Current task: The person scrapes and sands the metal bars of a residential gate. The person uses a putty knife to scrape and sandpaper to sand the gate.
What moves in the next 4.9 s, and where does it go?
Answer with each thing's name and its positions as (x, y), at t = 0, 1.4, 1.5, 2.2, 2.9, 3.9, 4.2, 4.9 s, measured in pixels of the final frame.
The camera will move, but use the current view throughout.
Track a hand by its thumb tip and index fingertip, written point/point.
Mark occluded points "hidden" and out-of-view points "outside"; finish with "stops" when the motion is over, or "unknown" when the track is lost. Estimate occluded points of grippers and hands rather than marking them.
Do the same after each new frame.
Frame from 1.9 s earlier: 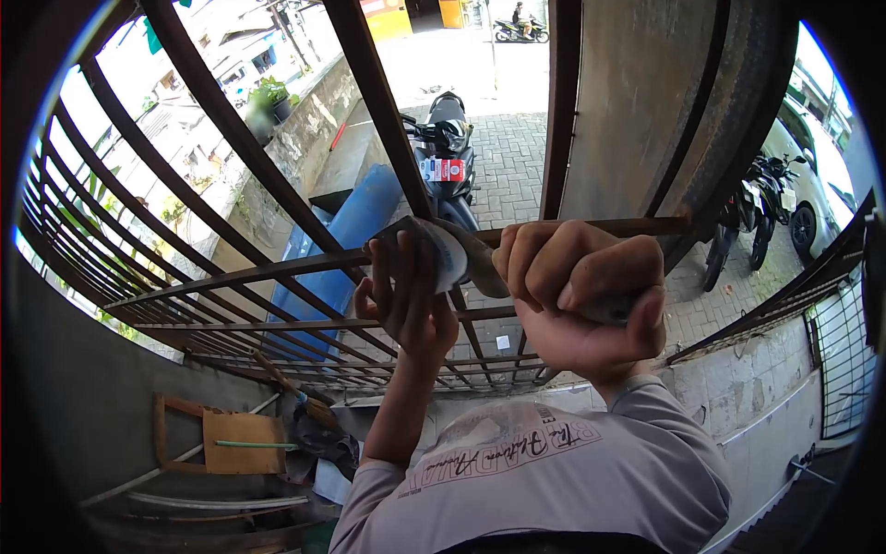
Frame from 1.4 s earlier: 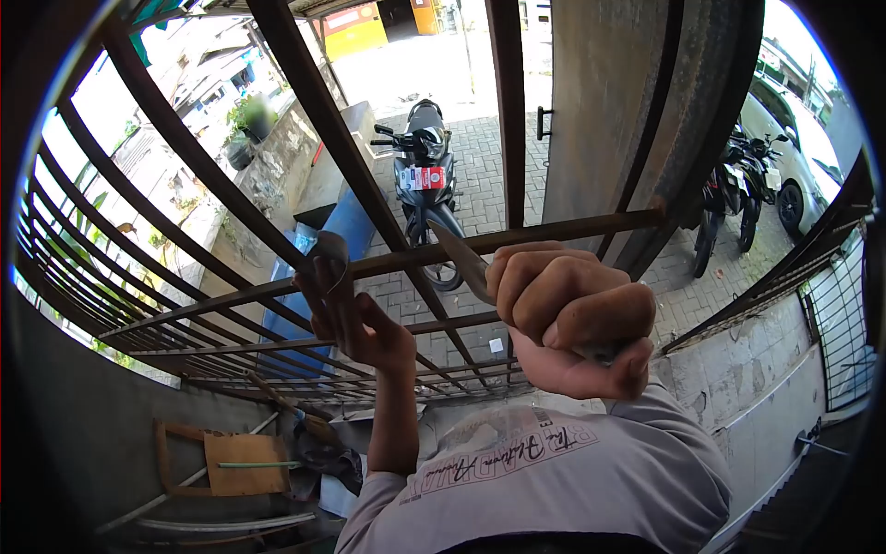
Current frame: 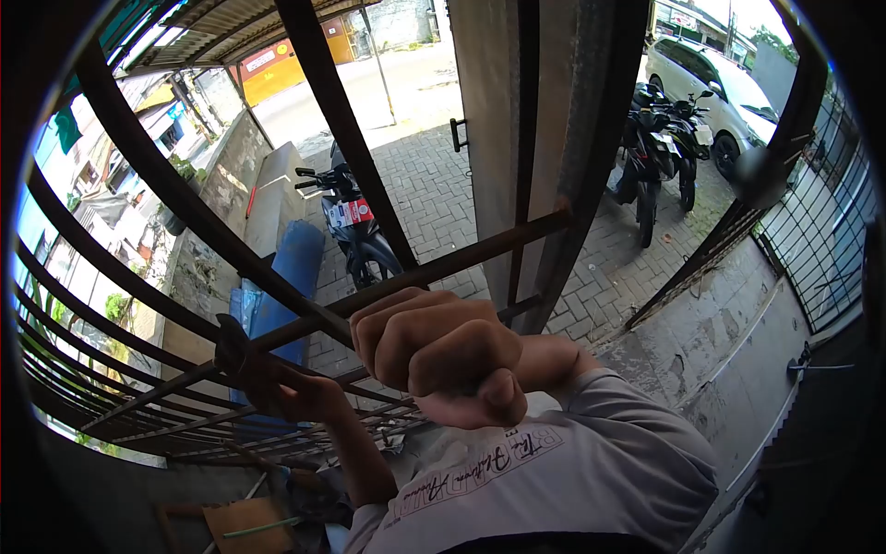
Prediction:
wooden-handled putty knife: hidden (409, 356) (404, 365) (430, 375) (409, 357) (381, 382) (379, 393) (360, 339)
reddish-brown sandpaper piece: (233, 346) (249, 341) (285, 325) (255, 333) (266, 319) (276, 322) (336, 342) (325, 436)
left hand: (272, 369)/(263, 354) (269, 367)/(259, 342) (315, 356)/(306, 331) (278, 359)/(270, 343) (283, 346)/(277, 332) (281, 342)/(280, 332) (329, 369)/(327, 357) (315, 444)/(323, 442)
right hand: (530, 379)/(424, 386) (611, 369)/(506, 385) (610, 346)/(510, 378) (631, 324)/(547, 370) (624, 295)/(523, 342) (586, 378)/(474, 376) (589, 351)/(479, 382) (458, 266)/(419, 280)

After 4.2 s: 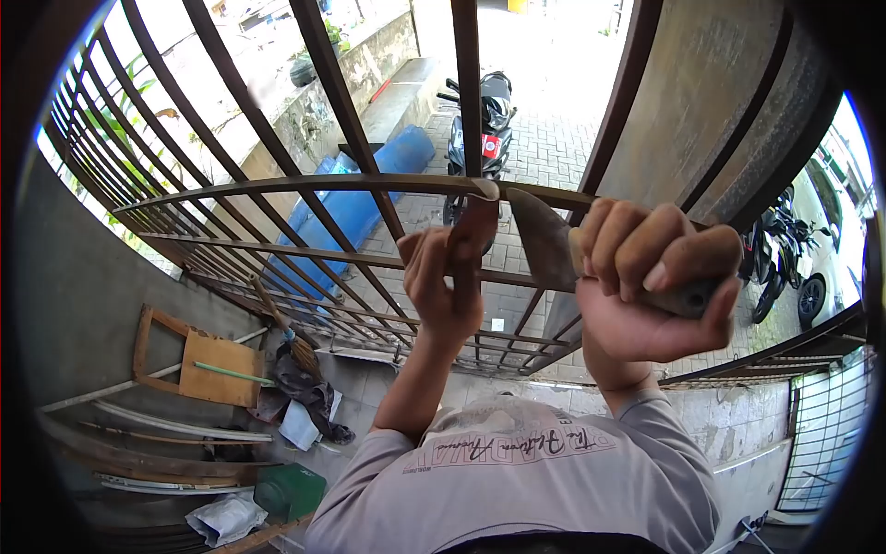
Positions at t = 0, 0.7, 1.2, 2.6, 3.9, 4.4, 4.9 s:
wooden-handled putty knife: (572, 253) (549, 211) (471, 229) (512, 194) (408, 183) (489, 267) (420, 261)
reddish-brown sandpaper piece: (475, 219) (367, 315) (379, 333) (364, 336) (351, 340) (353, 345) (386, 331)
left hand: (452, 239)/(456, 229) (353, 317)/(361, 320) (365, 332)/(373, 337) (353, 334)/(362, 337) (339, 339)/(349, 341) (341, 344)/(351, 346) (375, 331)/(383, 328)
right hand: (752, 291)/(675, 277) (709, 182)/(663, 180) (629, 221)/(580, 198) (672, 176)/(618, 155) (548, 137)/(483, 122) (472, 243)/(513, 185) (406, 261)/(474, 199)

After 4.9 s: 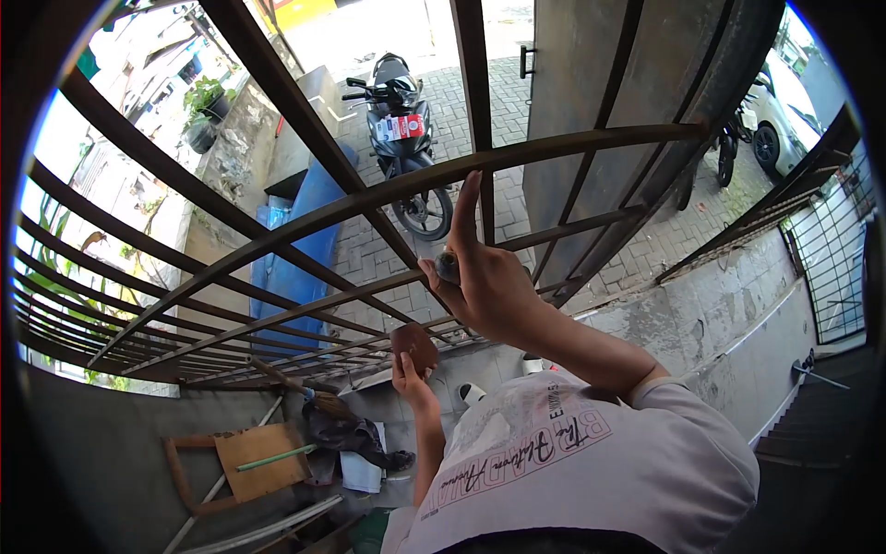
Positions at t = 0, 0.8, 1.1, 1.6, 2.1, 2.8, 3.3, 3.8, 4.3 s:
wooden-handled putty knife: (447, 266) (662, 222) (602, 187) (587, 202) (586, 208) (685, 192) (562, 198) (574, 203) (520, 213)
reddish-brown sandpaper piece: (413, 348) (485, 334) (479, 340) (461, 338) (475, 332) (485, 316) (490, 309) (480, 309) (476, 312)
left hand: (402, 354)/(408, 346) (474, 341)/(484, 340) (471, 347)/(482, 347) (452, 345)/(461, 344) (467, 337)/(473, 335) (476, 321)/(483, 318) (480, 313)/(488, 312) (467, 311)/(477, 314) (465, 313)/(473, 316)
right hand: (427, 272)/(480, 176) (778, 221)/(727, 216) (746, 238)/(672, 215) (706, 323)/(665, 270) (647, 303)/(645, 259) (699, 215)/(697, 173) (580, 221)/(571, 177) (582, 224)/(577, 180) (539, 231)/(529, 190)

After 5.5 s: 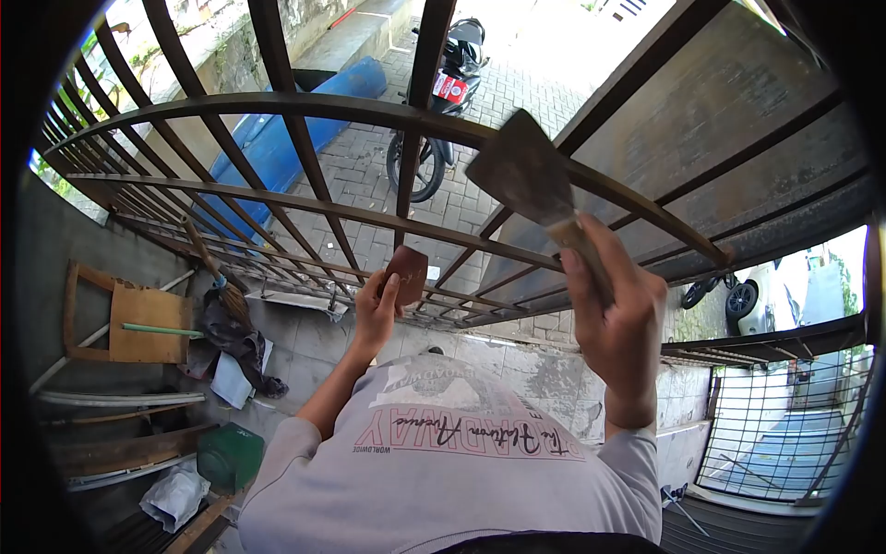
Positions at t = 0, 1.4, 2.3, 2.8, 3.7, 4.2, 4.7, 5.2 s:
wooden-handled putty knife: (556, 219) (560, 318) (573, 312) (569, 316) (567, 321) (573, 278) (557, 247) (530, 264)
reddish-brown sandpaper piece: (406, 274) (411, 105) (455, 102) (413, 96) (423, 108) (370, 186) (350, 222) (313, 189)
left hand: (396, 278)/(400, 282) (447, 158)/(431, 115) (476, 169)/(478, 117) (447, 169)/(440, 135) (472, 172)/(483, 135) (389, 243)/(373, 217) (354, 274)/(347, 232) (336, 248)/(324, 209)
right hand: (569, 250)/(578, 214) (574, 332)/(559, 317) (585, 327)/(567, 316) (582, 327)/(563, 321) (580, 334)/(562, 325) (570, 292)/(584, 253) (554, 267)/(574, 228) (539, 281)/(555, 239)

